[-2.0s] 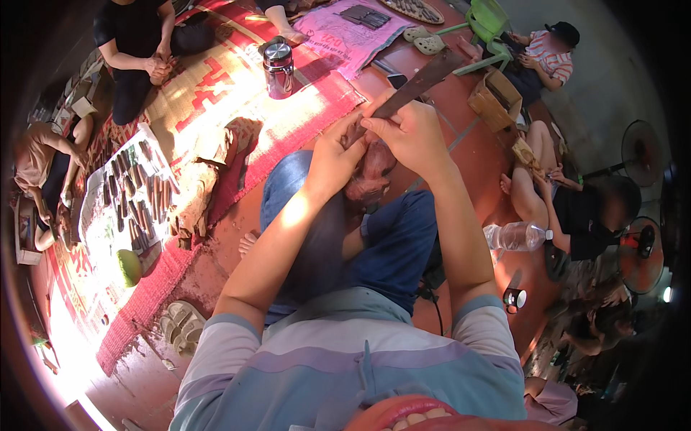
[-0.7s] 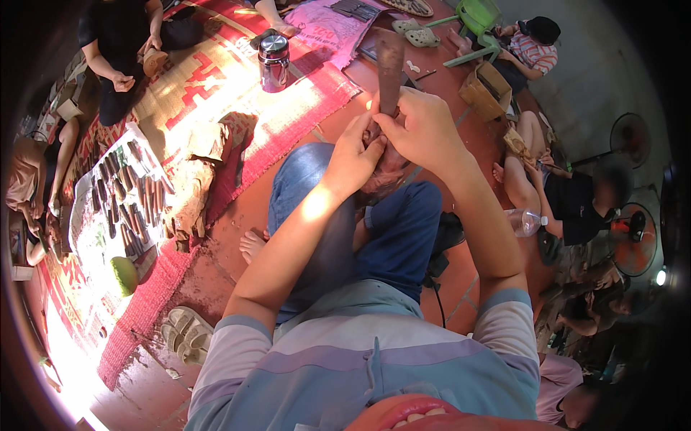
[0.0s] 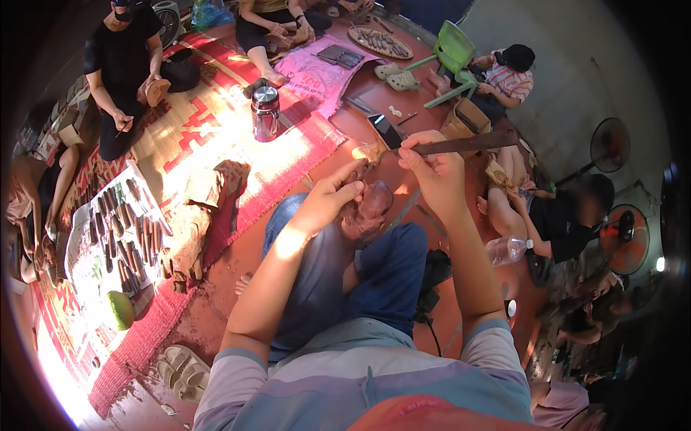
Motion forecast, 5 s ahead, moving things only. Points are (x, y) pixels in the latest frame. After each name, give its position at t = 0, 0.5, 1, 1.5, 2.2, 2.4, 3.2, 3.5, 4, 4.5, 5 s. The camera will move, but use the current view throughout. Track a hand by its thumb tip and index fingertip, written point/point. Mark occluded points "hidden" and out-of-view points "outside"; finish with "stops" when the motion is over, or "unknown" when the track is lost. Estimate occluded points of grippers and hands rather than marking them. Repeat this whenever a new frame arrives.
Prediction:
long flat metal chisel: (453, 145) (389, 136) (384, 138) (441, 175) (422, 141) (393, 144) (358, 131) (389, 129) (382, 145) (378, 141) (413, 138)
left hand: (362, 185)/(363, 160) (363, 187)/(359, 161) (362, 178)/(360, 150) (346, 187)/(345, 157) (364, 187)/(357, 156) (364, 188)/(357, 156) (363, 189)/(357, 159) (366, 182)/(363, 159) (363, 192)/(357, 156) (366, 190)/(361, 157) (364, 196)/(356, 158)
right hand: (403, 151)/(404, 145) (365, 159)/(369, 152) (363, 162)/(366, 158) (404, 173)/(404, 170) (379, 164)/(379, 155) (367, 165)/(368, 159) (357, 164)/(358, 151) (364, 162)/(365, 155) (365, 167)/(364, 157) (364, 168)/(363, 160) (375, 163)/(376, 151)

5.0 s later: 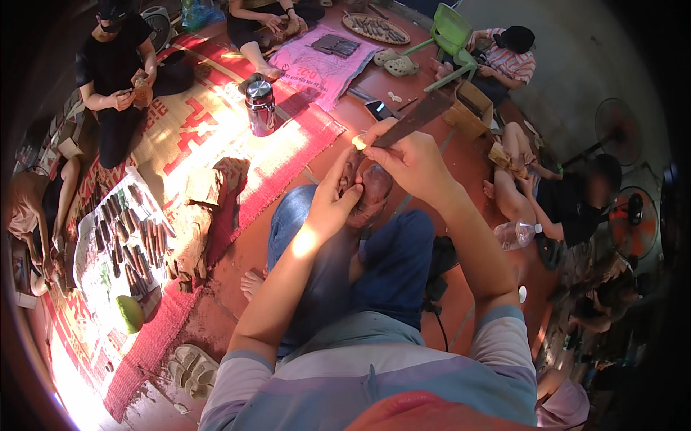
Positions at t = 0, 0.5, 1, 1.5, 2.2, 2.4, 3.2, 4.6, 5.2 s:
long flat metal chisel: (408, 124) (371, 141) (371, 135) (361, 108) (356, 128) (416, 101) (395, 124) (369, 118) (365, 127)
left hand: (362, 187)/(353, 148) (356, 190)/(352, 150) (359, 187)/(358, 151) (359, 190)/(359, 151) (362, 188)/(365, 151) (360, 190)/(360, 160) (359, 193)/(361, 174) stops
right hand: (370, 151)/(371, 140) (354, 162)/(353, 151) (358, 157)/(356, 148) (353, 147)/(356, 141) (353, 149)/(353, 140) (371, 133)/(377, 126) (359, 161)/(358, 153) (351, 157)/(353, 152) (349, 156)/(354, 152)

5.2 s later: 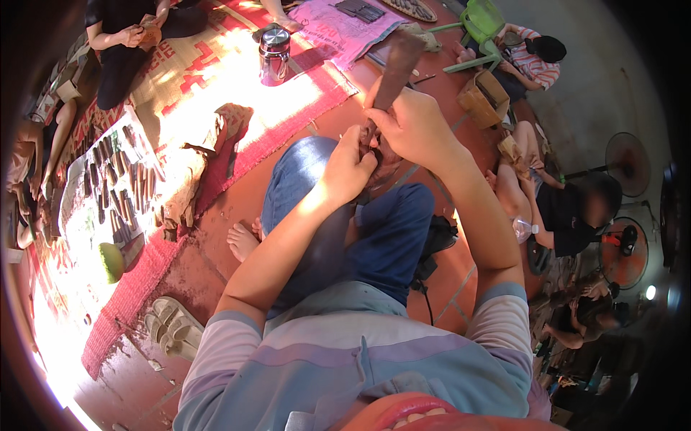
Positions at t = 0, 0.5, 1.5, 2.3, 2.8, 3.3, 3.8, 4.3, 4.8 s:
long flat metal chisel: (391, 84) (379, 96) (405, 88) (378, 81) (342, 77) (359, 68) (325, 76) (328, 62) (499, 118)
right hand: (369, 111)/(374, 108) (364, 117)/(363, 98) (373, 115)/(376, 109) (361, 108)/(372, 103) (355, 109)/(362, 105) (355, 107)/(359, 101) (349, 110)/(354, 100) (348, 112)/(352, 101) (458, 115)/(459, 106)

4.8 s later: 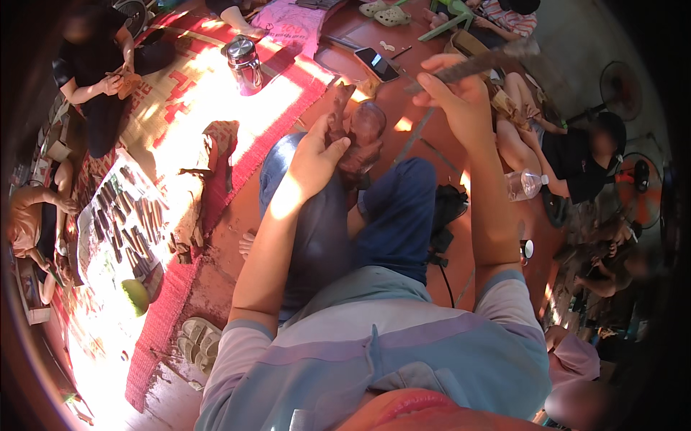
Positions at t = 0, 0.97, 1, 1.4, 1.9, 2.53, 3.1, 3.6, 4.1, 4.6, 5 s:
reddish-brown carved wooden figurine: (361, 140) (327, 150) (328, 151) (318, 144) (352, 165) (393, 188) (371, 196) (369, 191) (371, 190) (369, 188) (365, 186)
long flat metal chisel: (466, 69) (472, 152) (473, 154) (468, 163) (471, 183) (477, 194) (470, 183) (466, 187) (463, 175) stops
left hand: (346, 141)/(343, 117) (298, 117)/(299, 110) (296, 116)/(300, 106) (284, 96)/(283, 89) (372, 145)/(361, 136) (396, 206)/(396, 174) (400, 215)/(401, 179) (398, 203)/(396, 168) (400, 202)/(395, 167) (401, 201)/(396, 166) (397, 198)/(392, 162)
right hand: (423, 77)/(423, 68) (449, 144)/(447, 138) (452, 143)/(448, 137) (453, 153)/(442, 145) (441, 166)/(433, 159) (454, 189)/(458, 186) (434, 189)/(439, 187) (434, 186)/(438, 184) (432, 176)/(437, 174) (431, 180)/(436, 179) (429, 175)/(436, 173)

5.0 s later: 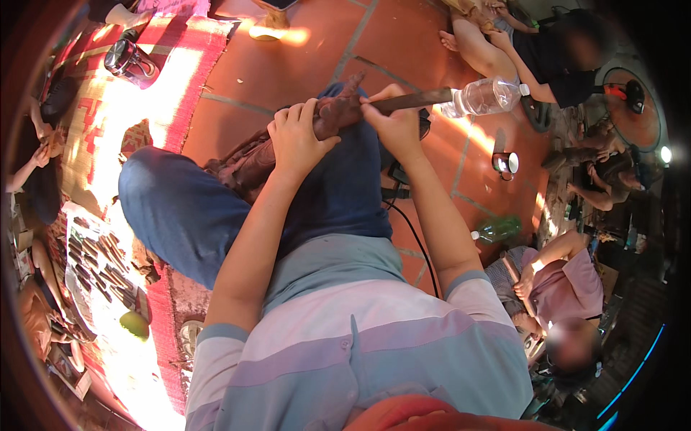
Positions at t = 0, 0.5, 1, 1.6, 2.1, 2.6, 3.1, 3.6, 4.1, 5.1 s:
reddish-brown carved wooden figurine: (289, 140) (305, 131) (295, 130) (293, 136) (291, 133) (298, 127) (293, 129) (295, 135) stops
long flat metal chisel: (407, 101) (399, 119) (383, 115) (380, 129) (361, 130) (377, 115) (375, 119) (411, 115) (373, 121) (396, 110)
left hand: (333, 141)/(314, 102) (316, 156)/(313, 107) (311, 154)/(310, 106) (312, 159)/(315, 110) (317, 153)/(308, 107) (319, 151)/(310, 107) stops
right hand: (365, 107)/(373, 103) (362, 110)/(363, 107) (346, 133)/(348, 128) (347, 144)/(347, 138) (337, 132)/(339, 126) (345, 121)/(348, 117) (347, 119)/(348, 114) (366, 117)/(370, 116) (345, 124)/(348, 122) (360, 118)/(362, 116)

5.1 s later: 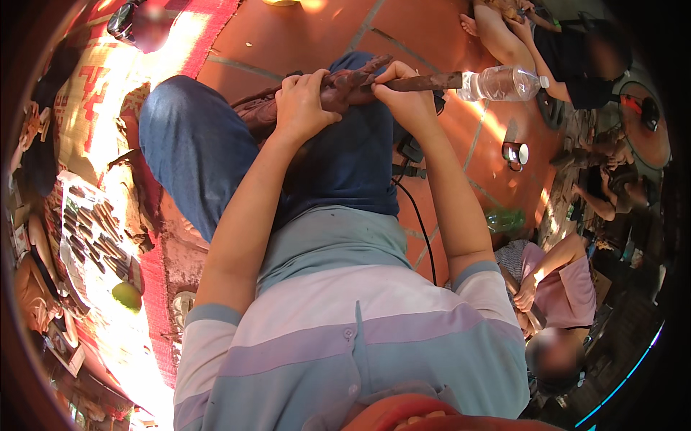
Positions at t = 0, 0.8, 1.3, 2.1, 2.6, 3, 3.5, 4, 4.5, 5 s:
long flat metal chisel: (416, 83) (385, 95) (390, 96) (408, 90) (417, 85) (428, 99) (423, 96) (386, 118) (426, 96) (401, 99)
right hand: (377, 86)/(379, 85) (356, 93)/(361, 89) (357, 93)/(360, 91) (369, 89)/(372, 88) (375, 90)/(377, 90) (383, 89)/(386, 91) (377, 92)/(385, 93) (356, 103)/(360, 102) (377, 89)/(383, 93) (365, 95)/(372, 97)

